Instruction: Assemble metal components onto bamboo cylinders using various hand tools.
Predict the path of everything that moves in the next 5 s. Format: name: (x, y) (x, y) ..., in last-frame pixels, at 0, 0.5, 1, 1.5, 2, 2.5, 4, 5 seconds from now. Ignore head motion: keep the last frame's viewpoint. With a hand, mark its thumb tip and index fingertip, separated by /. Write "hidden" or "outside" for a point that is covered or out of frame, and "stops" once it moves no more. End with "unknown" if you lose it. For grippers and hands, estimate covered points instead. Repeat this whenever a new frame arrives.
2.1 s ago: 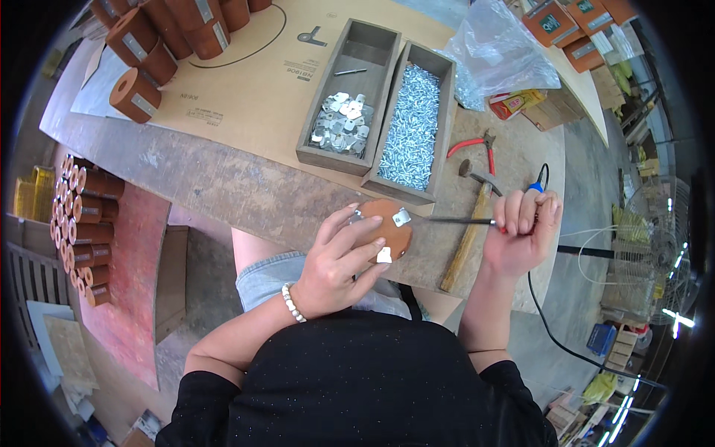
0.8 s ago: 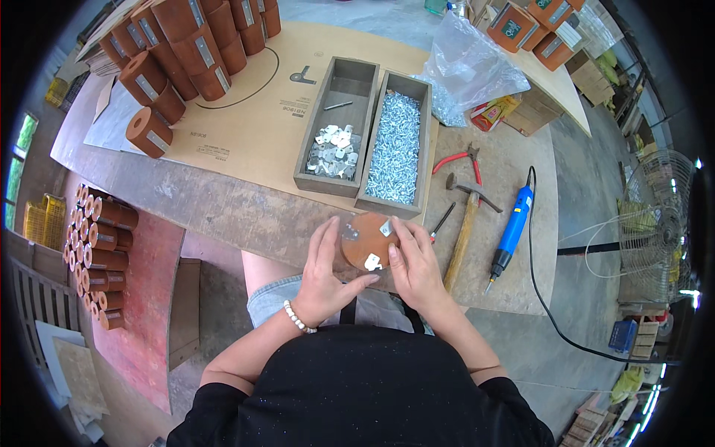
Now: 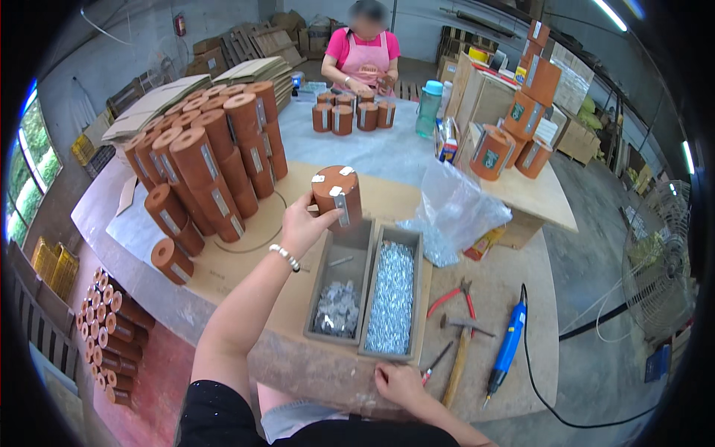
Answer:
brown bamboo cylinder with metal plates: (336, 194) (349, 160) (348, 134) stops
brown bamboo cylinder with metal strips: (172, 261) (172, 261) (172, 261) (170, 254) (218, 302) (371, 388) (380, 386) (384, 384)
blue electric screwdriver: (507, 345) (507, 345) (507, 345) (507, 345) (507, 345) (507, 345) (534, 349) (553, 427)
left hand: (340, 216)/(325, 195) (352, 168)/(337, 160) (351, 170)/(342, 150) (184, 249)/(144, 247) (187, 298)/(202, 286) (334, 371)/(363, 374) (373, 410)/(371, 367) (386, 322)/(389, 315)
right hand: (377, 372)/(378, 368) (387, 360)/(388, 358) (385, 359)/(387, 356) (383, 373)/(386, 372) (374, 376)/(378, 368) (364, 421)/(384, 365) (525, 361)/(529, 336) (558, 439)/(588, 379)

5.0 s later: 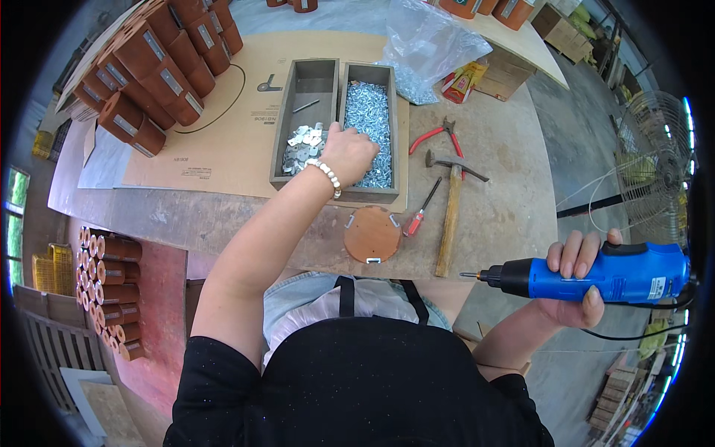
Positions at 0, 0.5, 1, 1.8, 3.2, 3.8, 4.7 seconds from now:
blue electric screwdriver: (587, 276) (578, 265) (556, 256) (549, 262) (564, 266) stops
small silver screw: hidden (390, 160) (403, 225) (404, 233) (422, 230) (426, 235) (422, 243)
left hand: (366, 165)/(368, 156) (379, 171)/(380, 167) (398, 232)/(397, 221) (400, 239)/(404, 217) (347, 191)/(345, 182) (295, 226)/(294, 212) (376, 258)/(377, 248)
right hand: (593, 297)/(615, 219) (594, 279)/(614, 207) (571, 267)/(599, 195) (544, 277)/(586, 207) (581, 279)/(609, 216) (580, 275)/(605, 217) (576, 282)/(604, 216)

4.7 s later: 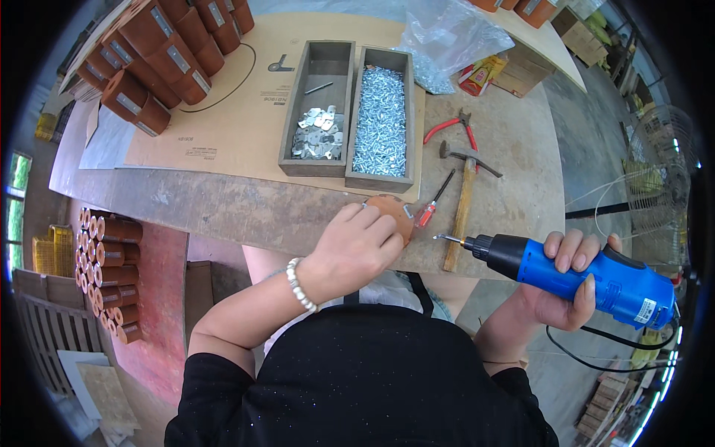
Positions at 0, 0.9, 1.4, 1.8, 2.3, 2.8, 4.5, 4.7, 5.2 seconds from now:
blue electric screwdriver: (575, 275) (572, 273) (572, 274) (576, 268) (561, 239) (568, 244) (581, 249) (579, 258) (577, 265)
small silver screw: (438, 237) (427, 240) (435, 239) (450, 230) (475, 224) (459, 231) (445, 244) (447, 244) (452, 248)
small metal plate: hidden (385, 241) (372, 225) (361, 212) (348, 195) (361, 209) hidden hidden (374, 234)
left hand: (387, 249)/(388, 238) (370, 261)/(384, 238) (361, 257)/(381, 238) (339, 231)/(352, 218) (346, 200)/(356, 185) (354, 205)/(363, 193) (369, 255)/(367, 217) (353, 245)/(373, 199) (374, 252)/(385, 201)
right hand: (589, 290)/(620, 226) (584, 293)/(616, 224) (585, 292)/(616, 227) (587, 273)/(611, 223) (578, 231)/(581, 214) (583, 239)/(588, 211) (583, 247)/(595, 208) (593, 259)/(603, 213) (592, 265)/(605, 220)

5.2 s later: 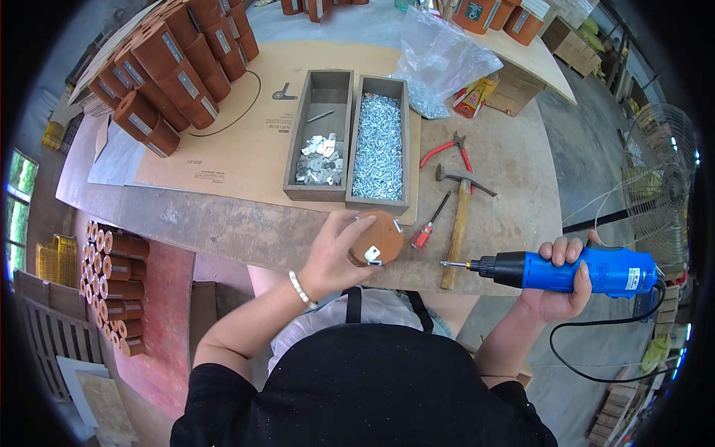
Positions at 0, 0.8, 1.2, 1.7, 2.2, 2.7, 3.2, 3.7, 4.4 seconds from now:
blue electric screwdriver: (567, 272) (563, 261) (562, 260) (560, 262) (548, 257) (538, 253) (538, 242) (531, 261) (553, 295)
small silver screw: (445, 264) (431, 260) (430, 260) (430, 258) (407, 261) (383, 263) (370, 239) (372, 254) hidden
small metal plate: (372, 254) (385, 259) (384, 259) (372, 262) (372, 264) (371, 268) hidden hidden hidden
left hand: (373, 271)/(381, 222) (384, 268)/(380, 251) (385, 268)/(378, 251) (369, 272)/(369, 252) (371, 273)/(369, 253) (374, 277)/(367, 251) (387, 256)/(393, 218) (374, 257)/(378, 245) (386, 272)/(383, 260)
right hand: (582, 270)/(593, 225) (577, 263)/(588, 211) (574, 263)/(586, 210) (574, 265)/(586, 212) (558, 261)/(572, 199) (526, 267)/(550, 193) (540, 256)/(566, 168) (532, 273)/(562, 185) (490, 320)/(540, 240)

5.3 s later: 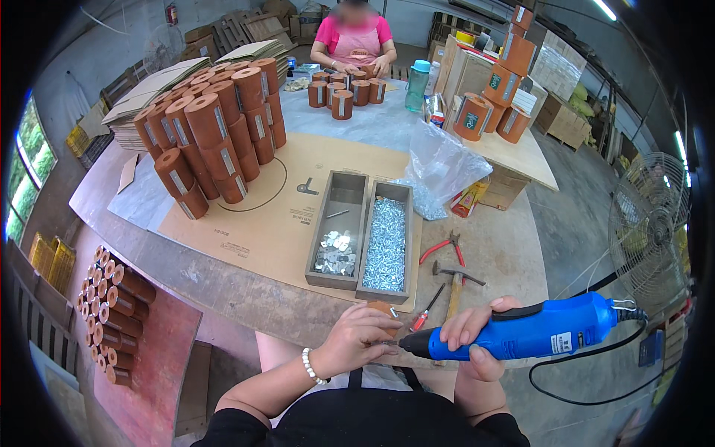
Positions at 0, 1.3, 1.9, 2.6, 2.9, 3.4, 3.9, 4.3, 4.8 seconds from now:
blue electric screwdriver: (514, 332) (448, 297) (442, 301) (448, 301) (459, 299) (454, 293) (449, 295) (433, 294) (497, 286)
left hand: (391, 349)/(395, 333) (364, 335)/(377, 331) (365, 335)/(377, 332) (381, 338)/(381, 332) (380, 338)/(381, 333) (379, 338)/(379, 332) (379, 339)/(380, 331) (378, 339)/(379, 331) (379, 346)/(376, 331)
right hand: (468, 351)/(500, 297) (389, 313)/(408, 266) (381, 320)/(390, 277) (394, 317)/(415, 273) (397, 317)/(417, 277) (389, 317)/(404, 278) (385, 320)/(397, 278) (376, 322)/(384, 284) (490, 289)/(499, 251)

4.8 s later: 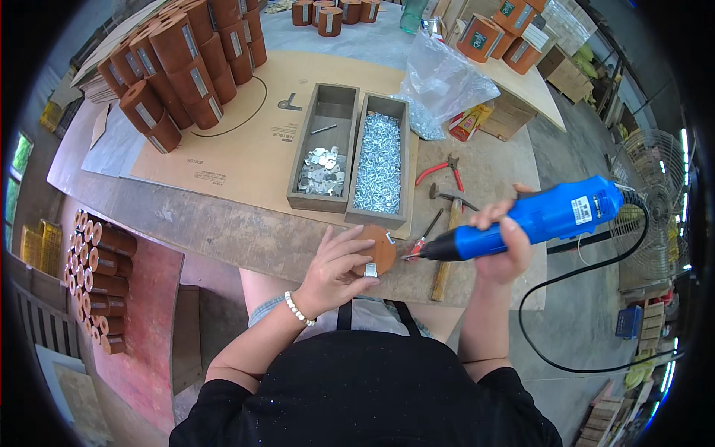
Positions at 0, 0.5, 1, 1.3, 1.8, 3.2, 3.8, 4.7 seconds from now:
blue electric screwdriver: (525, 222) (523, 243) (500, 223) (502, 233) stops
wooden-handled hammer: (448, 229) (448, 229) (448, 229) (448, 229) (464, 238) (427, 259) (431, 264) (474, 193)
small metal plate: (370, 269) (367, 271) (367, 268) (368, 270) (358, 270) (363, 272) (360, 271) (349, 266)
left hand: (372, 281)/(369, 264) (367, 282)/(364, 268) (374, 285)/(368, 244) (383, 279)/(361, 223) (373, 278)/(354, 223) (376, 279)/(346, 230) stops
right hand: (507, 223)/(517, 181) (515, 233)/(520, 232) (491, 233)/(513, 224) (449, 242)/(461, 243) (452, 248)/(461, 242) (448, 293)/(455, 259) (442, 302)/(448, 271) (467, 187)/(465, 191)

